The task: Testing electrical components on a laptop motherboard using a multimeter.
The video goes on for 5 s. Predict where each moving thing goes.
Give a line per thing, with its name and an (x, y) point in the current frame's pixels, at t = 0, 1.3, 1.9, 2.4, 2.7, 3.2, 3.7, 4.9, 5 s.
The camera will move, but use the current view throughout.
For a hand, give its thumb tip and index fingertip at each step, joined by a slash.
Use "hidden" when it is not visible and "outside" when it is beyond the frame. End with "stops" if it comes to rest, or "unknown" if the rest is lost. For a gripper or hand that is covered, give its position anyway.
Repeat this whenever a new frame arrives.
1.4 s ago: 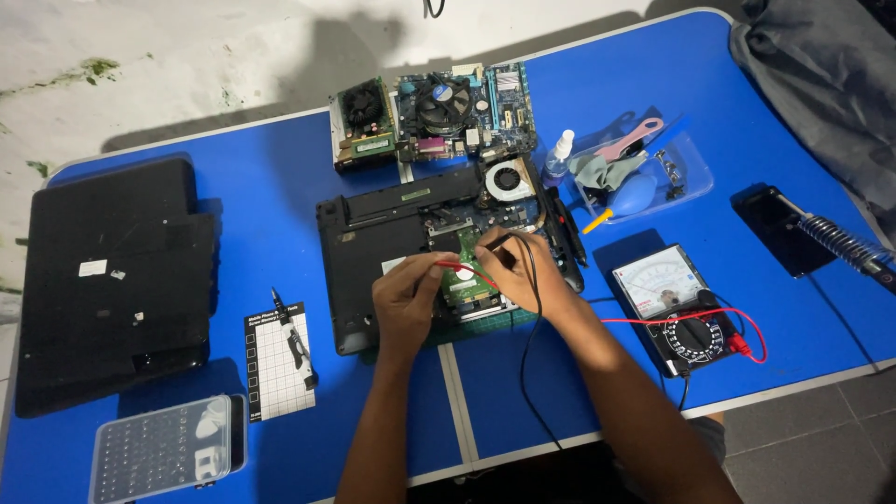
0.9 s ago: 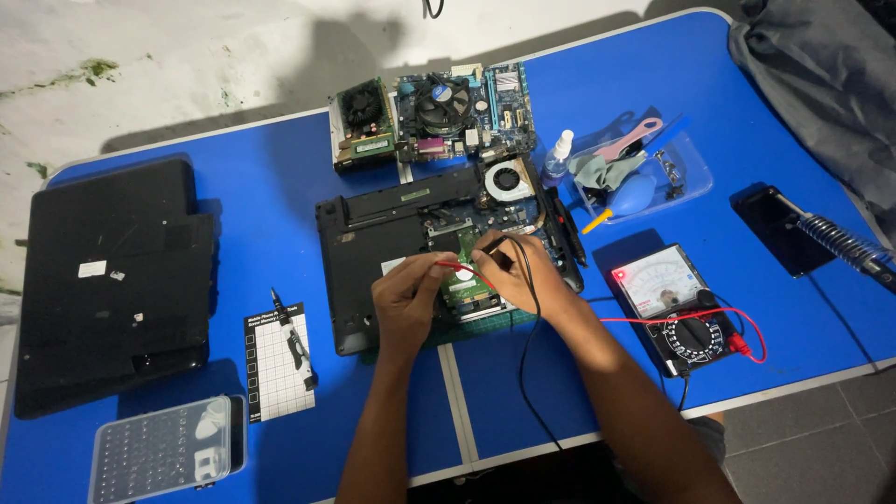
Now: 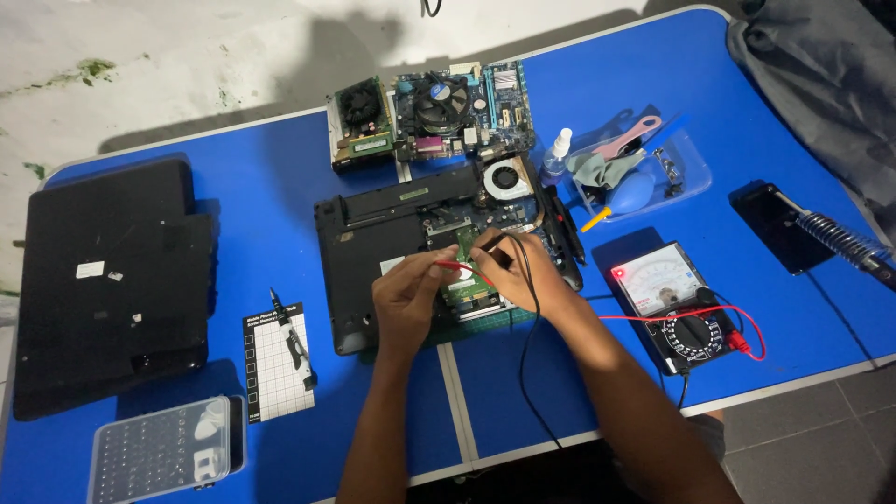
red multimeter probe: (447, 263) (436, 264) (436, 265) (430, 262) (415, 258) (411, 252) stops
black multimeter probe: (490, 245) (490, 242) (489, 243) (489, 243) (501, 229) (483, 233) (479, 238) (460, 239) (458, 239)
left hand: (442, 265)/(448, 255) (426, 260)/(432, 254) (428, 259)/(437, 253) (419, 258)/(429, 250) (404, 255)/(412, 248) (398, 251)/(408, 245) (389, 250)/(403, 244) stops
right hand: (475, 247)/(472, 256) (475, 248)/(467, 251) (473, 248)/(464, 253) (472, 250)/(463, 251) (487, 237)/(480, 234) (482, 244)/(472, 232) (474, 241)/(462, 234) (457, 237)/(443, 232) (457, 241)/(444, 234)

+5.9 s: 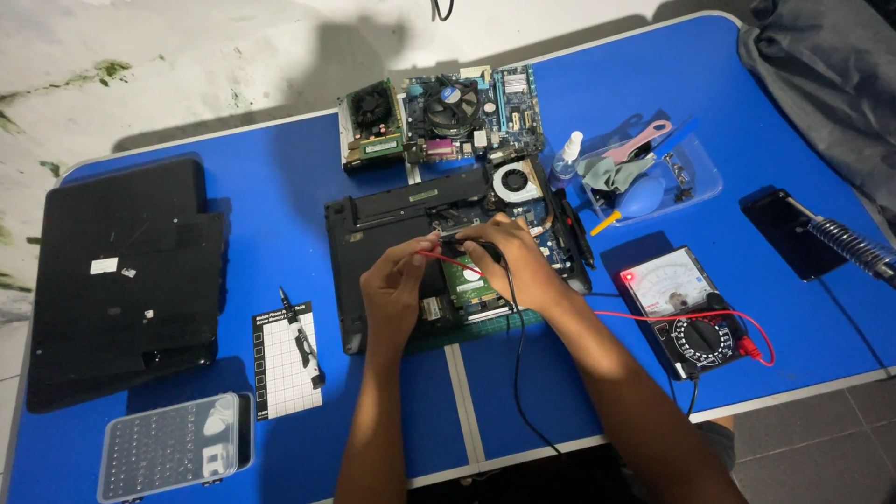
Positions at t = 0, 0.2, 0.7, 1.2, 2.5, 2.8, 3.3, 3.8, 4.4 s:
red multimeter probe: (430, 252) (431, 251) (431, 253) (437, 254) (453, 244) stops
black multimeter probe: (468, 241) (469, 240) (468, 240) (504, 227) stops
left hand: (421, 252)/(430, 243) (421, 251)/(430, 242) (421, 251)/(430, 243) (424, 253)/(434, 244) (441, 242)/(450, 233) stops
right hand: (465, 243)/(454, 235) (466, 242)/(455, 237) (468, 244)/(456, 238) (502, 228)/(494, 226) stops

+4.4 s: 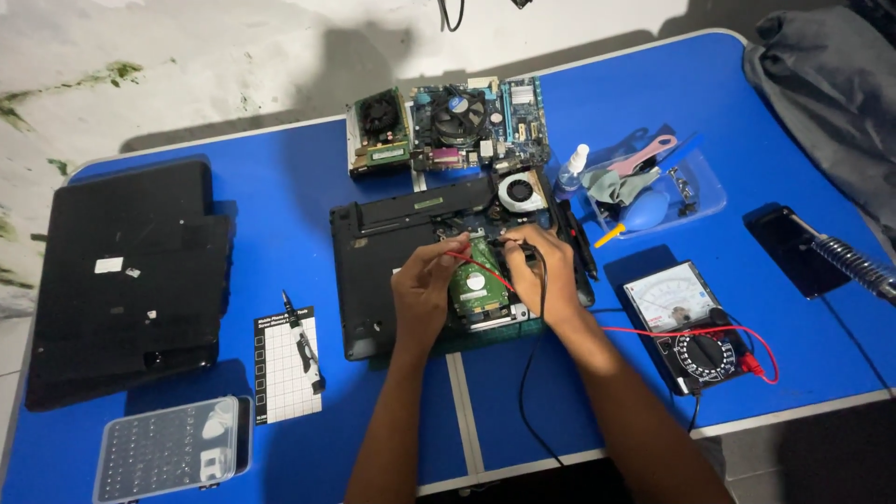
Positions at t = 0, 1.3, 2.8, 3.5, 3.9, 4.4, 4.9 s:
left hand: (450, 252)/(459, 245) (455, 254)/(461, 246) (464, 256)/(476, 251) stops

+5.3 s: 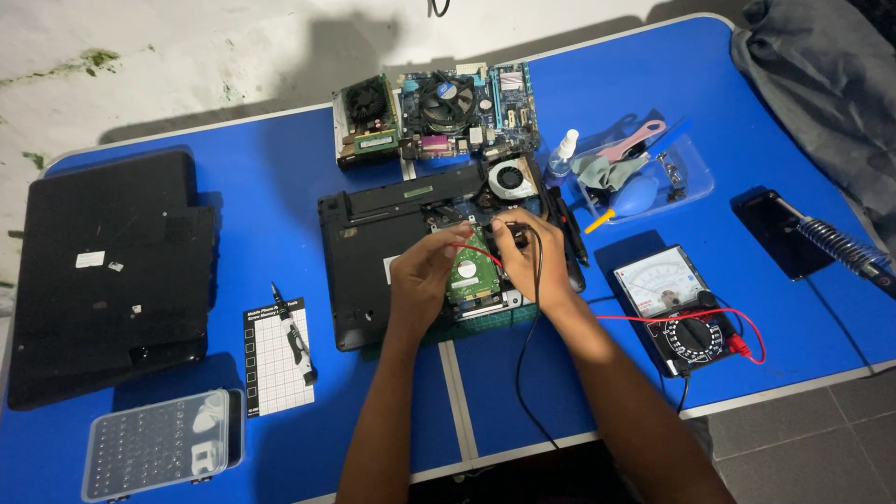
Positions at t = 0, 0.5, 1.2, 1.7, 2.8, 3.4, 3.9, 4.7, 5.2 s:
red multimeter probe: (461, 242) (463, 237) (462, 237) (458, 258) (470, 272) (472, 270) (474, 272) (482, 277) (482, 277)
black multimeter probe: (511, 227) (514, 226) (512, 228) (527, 227) (515, 239) (514, 240) (506, 250) (503, 259) (503, 257)
left hand: (456, 242)/(468, 239) (456, 244)/(465, 231) (455, 242)/(459, 231) (446, 255)/(453, 248) (462, 265)/(472, 259) (460, 264)/(469, 261) (465, 265)/(474, 261) (482, 275)/(489, 267) (479, 272)/(486, 265)
right hand: (496, 220)/(493, 228) (500, 218)/(494, 227) (496, 221)/(492, 231) (509, 227)/(508, 244) (500, 249)/(504, 265) (499, 249)/(503, 266) (495, 257)/(501, 271) stops

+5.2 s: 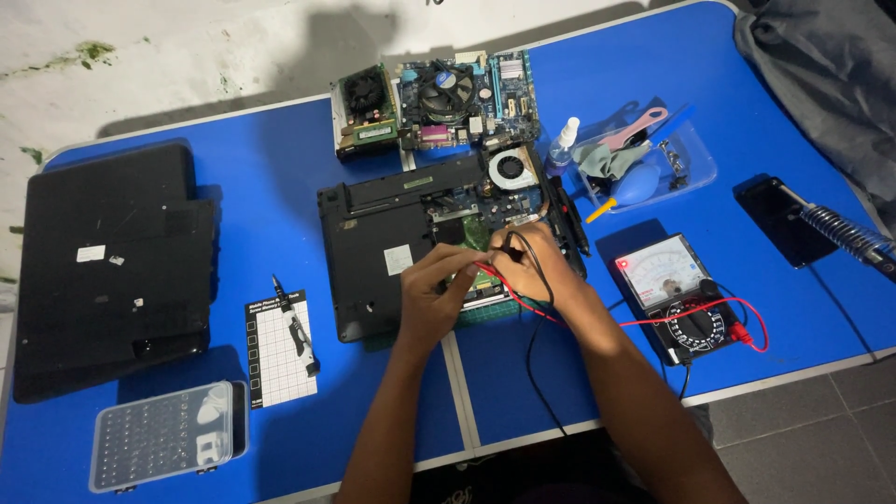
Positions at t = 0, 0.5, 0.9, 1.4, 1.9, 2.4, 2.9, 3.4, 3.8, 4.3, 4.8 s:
red multimeter probe: (483, 266) (456, 268) (444, 268) (440, 268) (443, 269) (442, 270) (445, 269) (441, 260) (448, 254) stops
black multimeter probe: (504, 246) (513, 238) (499, 248) (491, 257) (489, 259) (488, 261) (488, 259) (509, 231) (505, 233) stops
left hand: (480, 261)/(487, 254) (448, 255)/(458, 248) (442, 256)/(449, 248) (440, 256)/(448, 251) (441, 256)/(450, 250) (441, 254)/(448, 250) (443, 254)/(451, 251) (436, 250)/(443, 240) (447, 249)/(453, 241) stops
right hand: (495, 250)/(501, 263) (493, 242)/(502, 262) (477, 263)/(475, 265) (470, 271)/(468, 277) (467, 271)/(470, 282) (467, 274)/(466, 284) (465, 270)/(467, 283) (483, 240)/(479, 240) stops

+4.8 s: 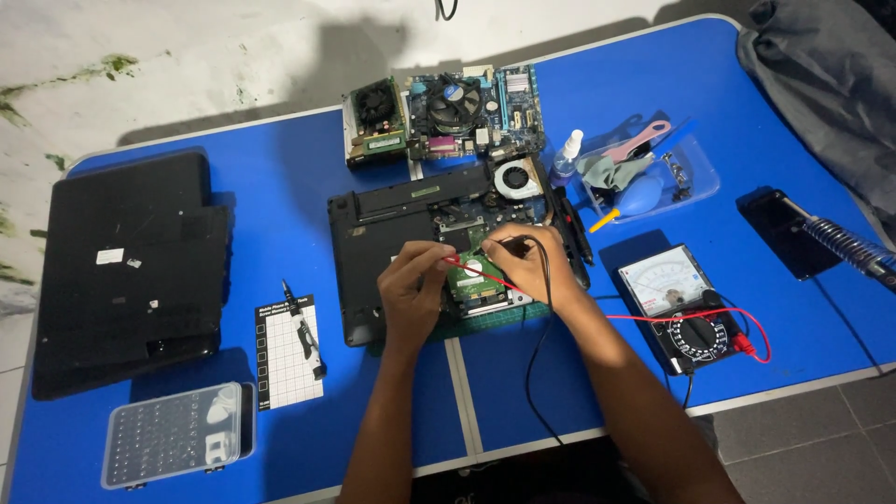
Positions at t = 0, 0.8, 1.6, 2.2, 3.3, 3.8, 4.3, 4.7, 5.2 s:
black multimeter probe: (507, 242) (507, 243) (505, 244) (496, 246) stops

